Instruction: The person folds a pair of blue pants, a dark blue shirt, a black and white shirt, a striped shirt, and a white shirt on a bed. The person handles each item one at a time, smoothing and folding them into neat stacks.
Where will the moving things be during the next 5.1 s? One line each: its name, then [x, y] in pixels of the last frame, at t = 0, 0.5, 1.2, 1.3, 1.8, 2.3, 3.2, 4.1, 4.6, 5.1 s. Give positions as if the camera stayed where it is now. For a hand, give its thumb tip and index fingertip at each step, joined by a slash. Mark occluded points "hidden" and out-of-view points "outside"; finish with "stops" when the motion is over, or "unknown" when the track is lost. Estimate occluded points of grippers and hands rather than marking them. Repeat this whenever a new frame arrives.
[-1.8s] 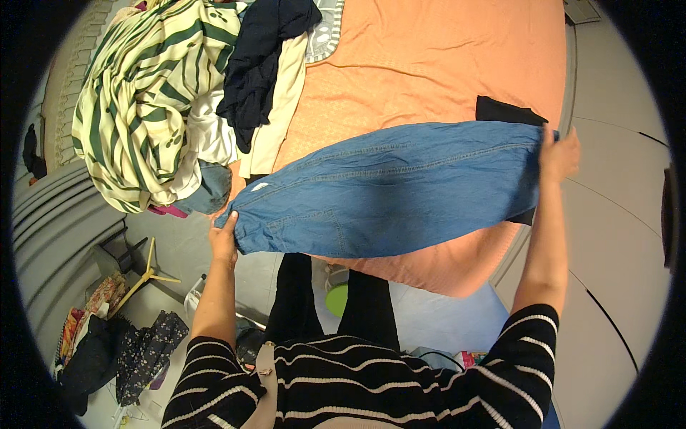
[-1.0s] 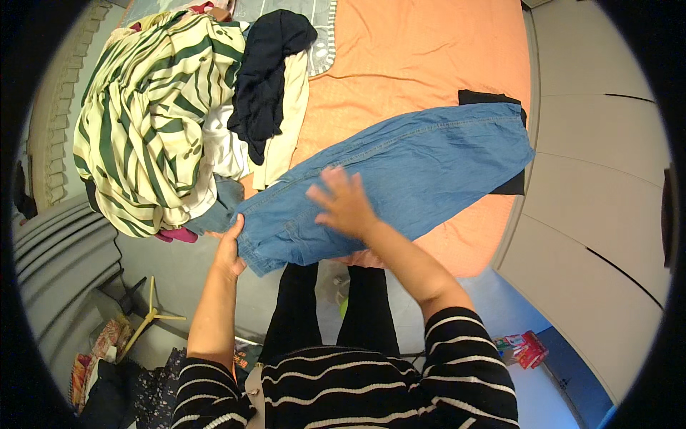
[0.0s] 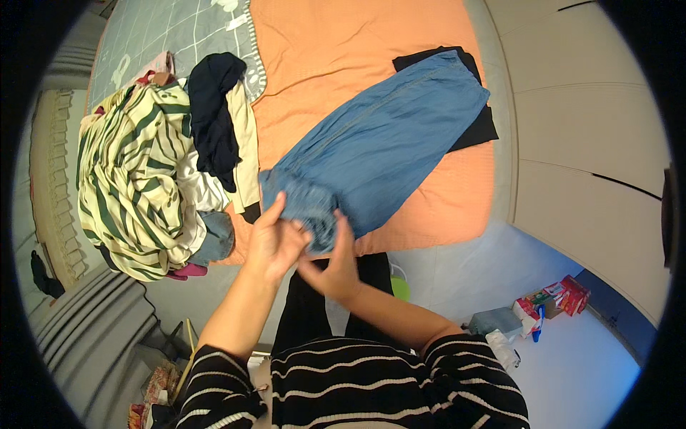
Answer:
blue denim pants: [370, 150] [385, 139] [328, 170] [328, 173] [327, 180] [302, 194] [373, 176] [457, 92] [456, 92] [450, 94]
left hand: [278, 192]/[294, 185] [320, 187]/[316, 193] [256, 236]/[249, 229] [260, 240]/[251, 229] [281, 242]/[278, 240] [262, 216]/[255, 219] [341, 182]/[352, 163] [443, 152]/[441, 152] [451, 105]/[445, 80] [413, 59]/[392, 55]
right hand: [309, 258]/[346, 215] [412, 178]/[433, 177] [414, 141]/[408, 141] [411, 133]/[409, 132] [385, 155]/[390, 144] [316, 246]/[307, 222] [420, 184]/[406, 169] [492, 109]/[500, 86] [460, 113]/[466, 94] [480, 58]/[486, 60]

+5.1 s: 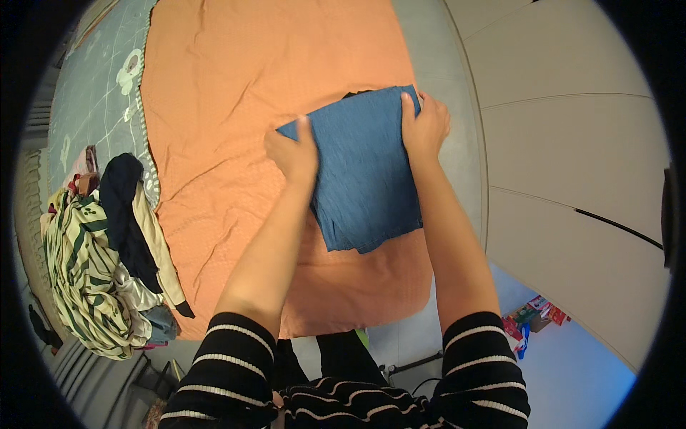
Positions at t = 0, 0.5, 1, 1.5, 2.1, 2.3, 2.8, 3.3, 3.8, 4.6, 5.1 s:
blue denim pants: [362, 166] [357, 166] [354, 177] stops
dark blue shirt: [126, 217] [126, 217] [126, 217] [126, 217] [126, 217] [126, 217] [120, 244] [198, 387] [196, 371] [191, 404] [181, 412]
left hand: [310, 124]/[285, 122] [290, 126]/[295, 128] [357, 164]/[340, 128] [370, 241]/[367, 207] [339, 280]/[338, 249] [262, 273]/[246, 250] [150, 290]/[151, 288] [152, 345]/[184, 347] [185, 402]/[194, 393] outside [150, 385]/[139, 381]
right hand: [410, 99]/[422, 97] [400, 82]/[410, 92] [389, 112]/[396, 93] [427, 196]/[445, 179] [351, 243]/[354, 223] [324, 279]/[325, 271] [223, 323]/[225, 316] [187, 391]/[185, 371] [215, 390]/[209, 358] [206, 401]/[171, 391] outside

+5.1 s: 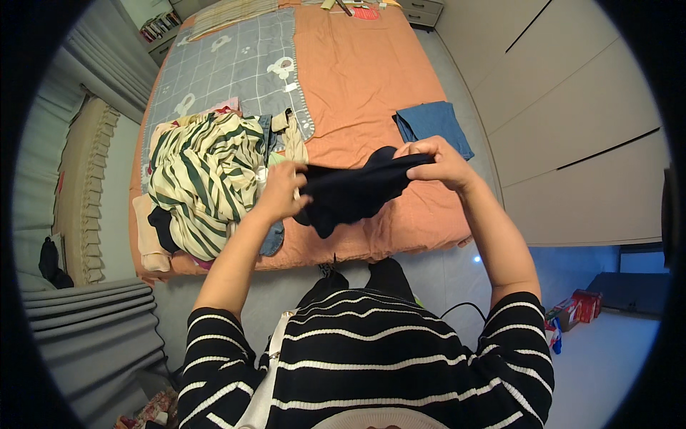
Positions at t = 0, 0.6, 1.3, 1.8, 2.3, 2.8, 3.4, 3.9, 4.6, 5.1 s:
dark blue shirt: [352, 193] [340, 168] [362, 169] [353, 159] [373, 86] [357, 165] [357, 177] [357, 171] stops
left hand: [305, 198]/[302, 185] [295, 126]/[306, 106] [283, 146]/[293, 139] [285, 118]/[286, 110] [297, 82]/[311, 66] [325, 234]/[330, 221] [303, 212]/[301, 220] [286, 214]/[292, 212] [291, 214]/[293, 212] [311, 207]/[309, 207]
right hand: [410, 177]/[419, 173] [425, 147]/[428, 143] [434, 164]/[435, 155] [439, 123]/[434, 123] [449, 85]/[442, 70] [403, 223]/[400, 217] [408, 195]/[416, 199] [426, 212]/[421, 209] [422, 208]/[423, 206] [359, 233]/[358, 225]

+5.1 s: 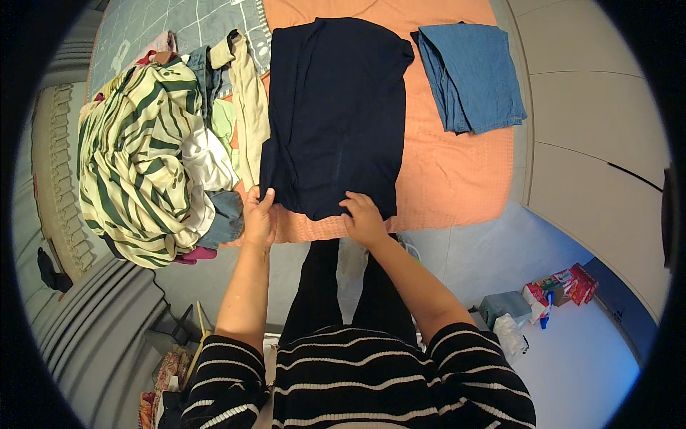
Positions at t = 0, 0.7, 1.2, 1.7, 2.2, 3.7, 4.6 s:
dark blue shirt: [337, 120] [341, 102] [343, 106] [358, 108] [357, 107] [352, 150] [351, 131]
left hand: [271, 189]/[268, 189] [294, 200]/[281, 209] [342, 214]/[338, 208] [368, 194]/[366, 178] [366, 187]/[360, 180] [324, 236]/[324, 229] [328, 197]/[328, 186]
right hand: [346, 214]/[344, 203] [265, 61]/[280, 50] [326, 31]/[327, 29] [415, 52]/[417, 54] [402, 30]/[407, 36] [385, 228]/[385, 216] [381, 188]/[389, 173]

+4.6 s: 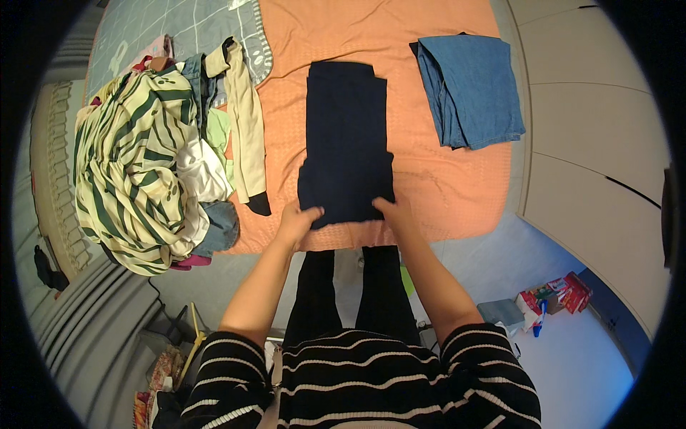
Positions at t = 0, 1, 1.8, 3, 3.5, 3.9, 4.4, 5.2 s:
dark blue shirt: [346, 145] [347, 137] [490, 98] [480, 103] stops
cream and black sleeveless shirt: [245, 127] [245, 127] [245, 127] [245, 127] [248, 123] [311, 229] [238, 225] [231, 324]
left hand: [322, 211]/[322, 200] [321, 140]/[312, 146] [458, 66]/[438, 52] [440, 145]/[445, 119] [248, 145]/[243, 140] [292, 258]/[301, 254] [248, 258]/[263, 233] [103, 264]/[111, 253]
right hand: [375, 202]/[384, 186] [372, 142]/[380, 141] [485, 142]/[478, 140] [450, 175]/[451, 169] [389, 208]/[391, 203] [292, 211]/[289, 194] [259, 301]/[272, 237] [442, 392]/[479, 377]

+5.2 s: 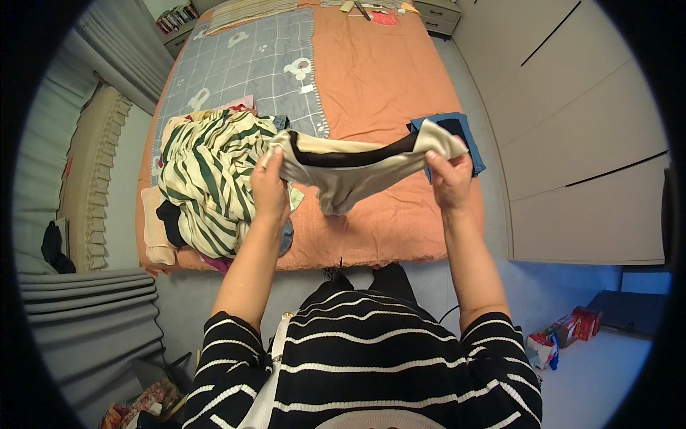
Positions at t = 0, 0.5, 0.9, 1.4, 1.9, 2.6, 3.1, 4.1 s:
cream and black sleeveless shirt: [354, 172] [361, 142] [369, 151] [376, 186] [367, 183] [364, 190] [375, 183] [370, 154]
left hand: [277, 149]/[285, 147] [248, 109]/[259, 113] [264, 109]/[276, 114] [280, 182]/[292, 192] [323, 149]/[318, 148] [338, 251]/[331, 249] [321, 237]/[319, 228] [295, 181]/[302, 181]
right hand: [431, 154]/[436, 143] [453, 124]/[461, 123] [455, 124]/[458, 125] [464, 176]/[471, 175] [408, 156]/[411, 154] [396, 241]/[399, 234] [447, 227]/[448, 222] [445, 170]/[437, 172]

